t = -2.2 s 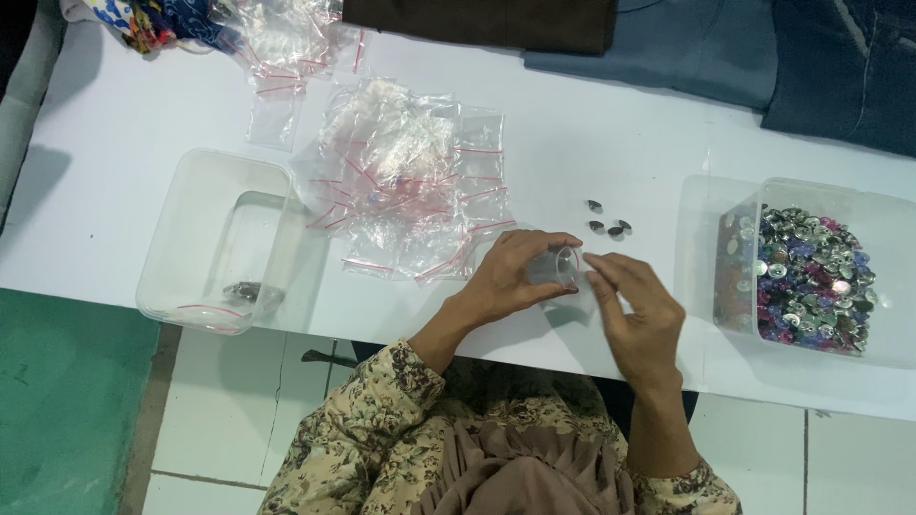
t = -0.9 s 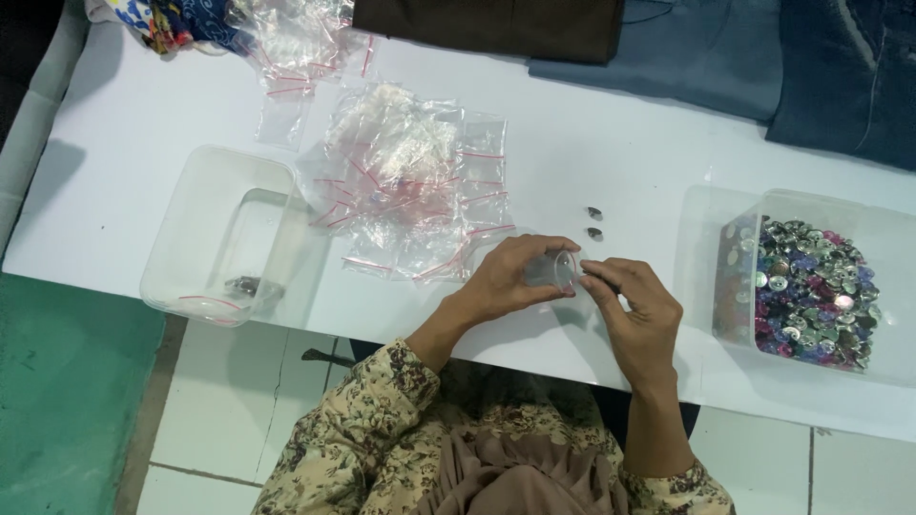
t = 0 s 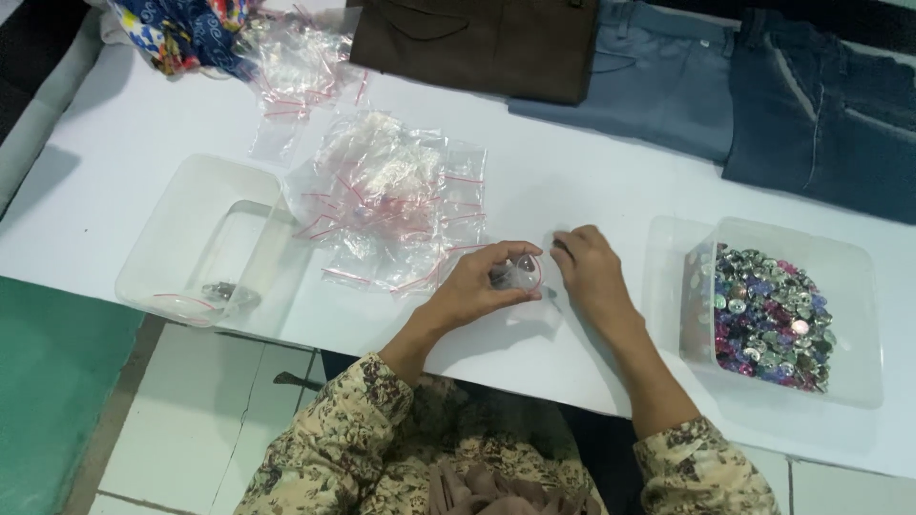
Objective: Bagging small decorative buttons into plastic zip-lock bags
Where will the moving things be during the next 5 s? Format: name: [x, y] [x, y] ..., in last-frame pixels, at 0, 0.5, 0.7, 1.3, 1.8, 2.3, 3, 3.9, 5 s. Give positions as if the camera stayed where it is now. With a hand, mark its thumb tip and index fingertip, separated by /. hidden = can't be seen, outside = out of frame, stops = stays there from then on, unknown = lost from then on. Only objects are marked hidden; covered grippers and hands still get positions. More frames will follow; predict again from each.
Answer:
small clear zip-lock bag: [520, 272] [559, 229] [556, 225] [548, 228] [554, 232] [549, 241] [581, 225] [587, 232] [588, 238]
pair of dark buttons: [558, 240] [602, 217] [601, 219] [553, 220] hidden hidden hidden hidden hidden
left hand: [540, 301]/[540, 250] [579, 255]/[579, 205] [574, 250]/[575, 204] [567, 255]/[568, 209] [571, 247]/[578, 211] [559, 220]/[588, 219] [571, 260]/[571, 243] [569, 250]/[568, 244] [574, 250]/[574, 244]
right hand: [554, 246]/[558, 236] [608, 223]/[604, 210] [609, 224]/[603, 212] [577, 235]/[572, 219] [610, 230]/[608, 208] [562, 250]/[563, 245] [578, 236]/[580, 242] [585, 229]/[578, 246] [585, 234]/[584, 235]

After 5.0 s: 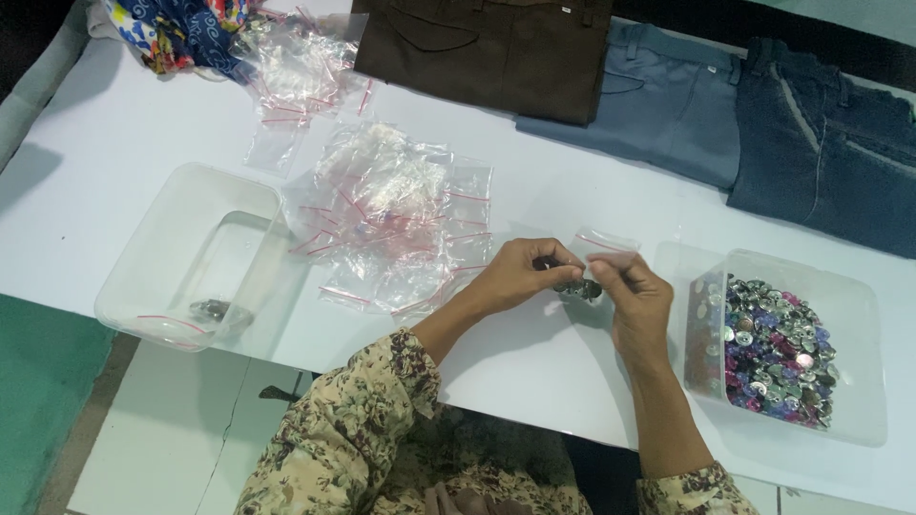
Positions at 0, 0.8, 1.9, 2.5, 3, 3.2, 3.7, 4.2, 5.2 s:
small clear zip-lock bag: [594, 265] [584, 267] [570, 246] [321, 239] [253, 262] [252, 278] [219, 286] [184, 295] [184, 295]
left hand: [580, 276]/[579, 269] [578, 261]/[579, 248] [533, 262]/[537, 259] [153, 318]/[154, 317] [138, 332]/[153, 326] [140, 327]/[152, 321] [173, 316]/[181, 307] [569, 328]/[573, 320] [707, 317]/[709, 313]
right hand: [591, 260]/[590, 261] [584, 265]/[585, 268] [556, 266]/[557, 260] [250, 273]/[252, 262] [168, 294]/[171, 287] [171, 315]/[177, 298] [236, 329]/[219, 294] [593, 354]/[601, 310] [772, 347]/[772, 342]

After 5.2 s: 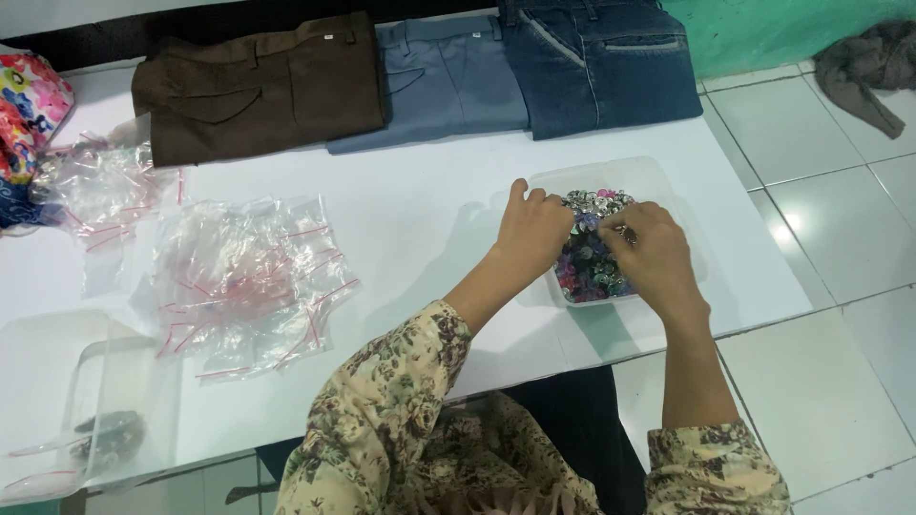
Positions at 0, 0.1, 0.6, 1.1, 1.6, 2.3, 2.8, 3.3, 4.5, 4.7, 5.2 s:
dark round button: hidden hidden [652, 211] [664, 206] [669, 205] [681, 205] [639, 210] [449, 271] [434, 269] stops
dark round button: hidden hidden hidden hidden hidden hidden [573, 227] [428, 268] stops
left hand: [555, 233]/[554, 229] [562, 236]/[557, 227] [579, 239]/[593, 223] [617, 198]/[626, 194] [633, 242]/[622, 245] [640, 249]/[638, 239] [574, 233]/[570, 227] [422, 269]/[421, 265] [577, 202]/[578, 208] [577, 203]/[577, 209] [585, 196]/[584, 194]
right hand: [601, 233]/[601, 230] [609, 231]/[610, 224] [661, 211]/[663, 209] [673, 206]/[670, 204] [678, 204]/[677, 202] [687, 206]/[687, 204] [649, 210]/[650, 209] [453, 271]/[454, 267] [605, 232]/[605, 220] [599, 241]/[597, 228] [598, 228]/[597, 218]

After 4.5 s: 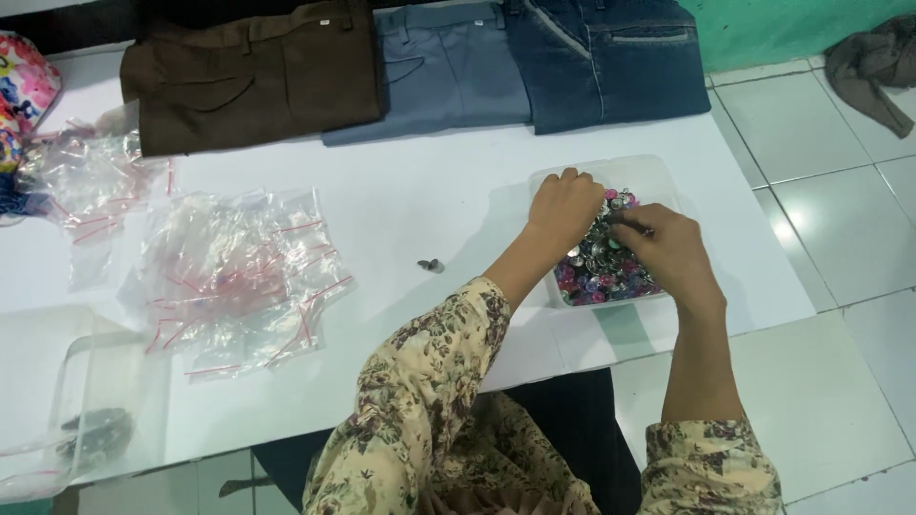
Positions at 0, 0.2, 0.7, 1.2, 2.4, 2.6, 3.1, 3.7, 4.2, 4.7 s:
dark round button: hidden hidden hidden [525, 230] [582, 254] [586, 243] [581, 243] [491, 273] [430, 295] [427, 289]
dark round button: hidden hidden hidden hidden hidden hidden hidden [546, 269] [449, 288] [446, 285]
left hand: [585, 197]/[585, 204] [585, 199]/[584, 205] [594, 192]/[592, 190] [518, 234]/[515, 230] [581, 256]/[575, 265] [587, 251]/[583, 249] [579, 247]/[576, 248] [486, 275]/[484, 271] [424, 298]/[422, 296] [418, 292]/[418, 287]
right hand: [614, 230]/[614, 218] [607, 239]/[605, 225] [607, 226]/[606, 216] [590, 230]/[595, 222] [660, 241]/[659, 234] [621, 228]/[624, 221] [604, 234]/[610, 232] [554, 272]/[553, 268] [453, 288]/[454, 288] [452, 282]/[450, 281]

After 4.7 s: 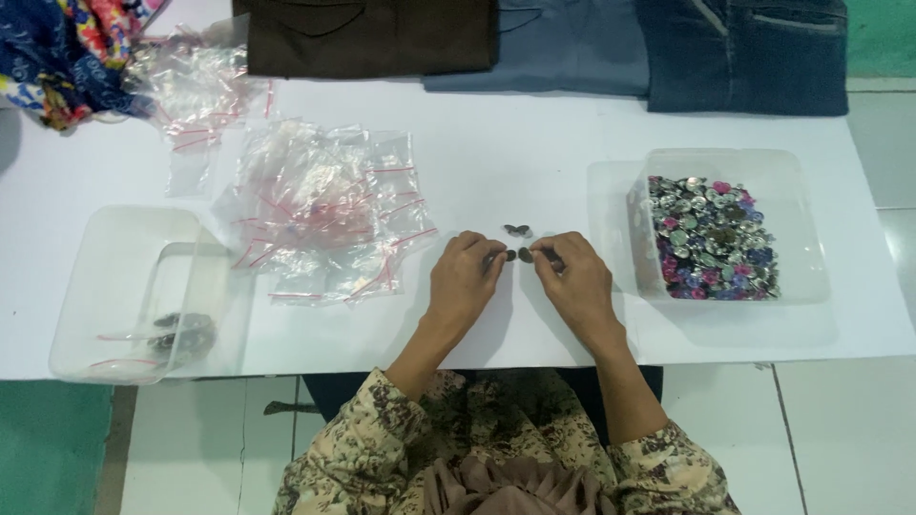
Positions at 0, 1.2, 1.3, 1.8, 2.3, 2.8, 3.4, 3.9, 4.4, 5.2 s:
dark round button: hidden hidden hidden [718, 221] [542, 268] [502, 279] [505, 274] [500, 267] stops
dark round button: hidden hidden hidden [732, 217] [621, 288] [522, 277] stops
left hand: [499, 256]/[500, 251] [696, 222]/[692, 226] [696, 223]/[695, 222] [725, 221]/[719, 215] [537, 272]/[531, 262] [494, 280]/[488, 277] [496, 278]/[499, 267] [664, 243]/[679, 233] [669, 182]/[671, 184] [671, 184]/[671, 188]
right hand: [537, 252]/[534, 250] [725, 234]/[716, 221] [731, 235]/[718, 223] [743, 224]/[739, 215] [625, 290]/[623, 280] [527, 273]/[523, 271] [533, 278]/[527, 268] [741, 221]/[742, 216] [729, 220]/[730, 210] [736, 223]/[723, 211]

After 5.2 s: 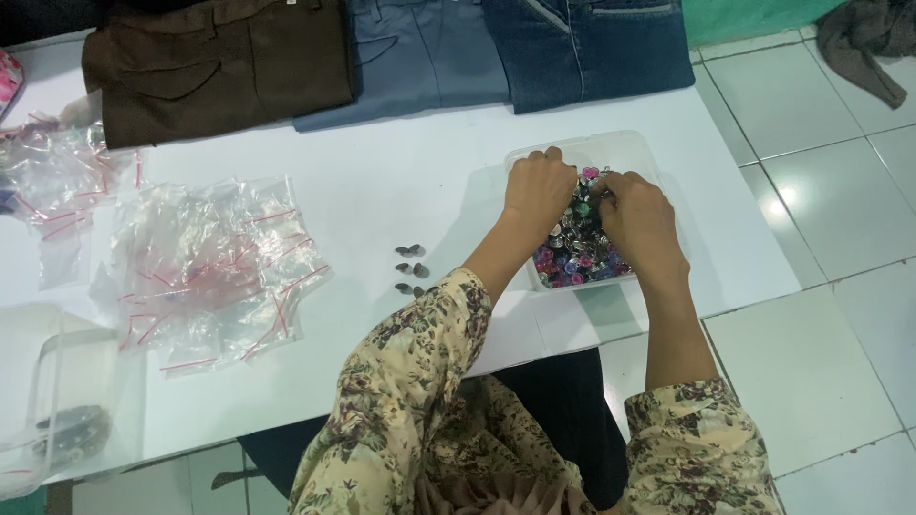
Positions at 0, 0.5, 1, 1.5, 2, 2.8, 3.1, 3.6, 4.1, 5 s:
dark round button: hidden hidden [479, 202] [400, 233] stops
dark round button: hidden hidden [550, 191] [410, 233] [410, 235] [411, 228] stops
dark round button: hidden hidden hidden hidden hidden hidden hidden [563, 215] [548, 218] [542, 220]
left hand: [552, 177]/[553, 181] [575, 196]/[570, 194] [479, 193]/[484, 190] [396, 230]/[396, 230] [389, 223]/[392, 225] [533, 247]/[556, 208] [534, 218]/[546, 209] [560, 212]/[565, 217] [542, 222]/[554, 203] [536, 223]/[547, 201]
right hand: [609, 204]/[597, 195] [601, 199]/[593, 191] [563, 189]/[557, 181] [419, 230]/[409, 225] [418, 230]/[410, 218] [572, 247]/[568, 229] [566, 228]/[555, 218] [575, 224]/[571, 215] [546, 258]/[550, 236] [556, 256]/[556, 230]

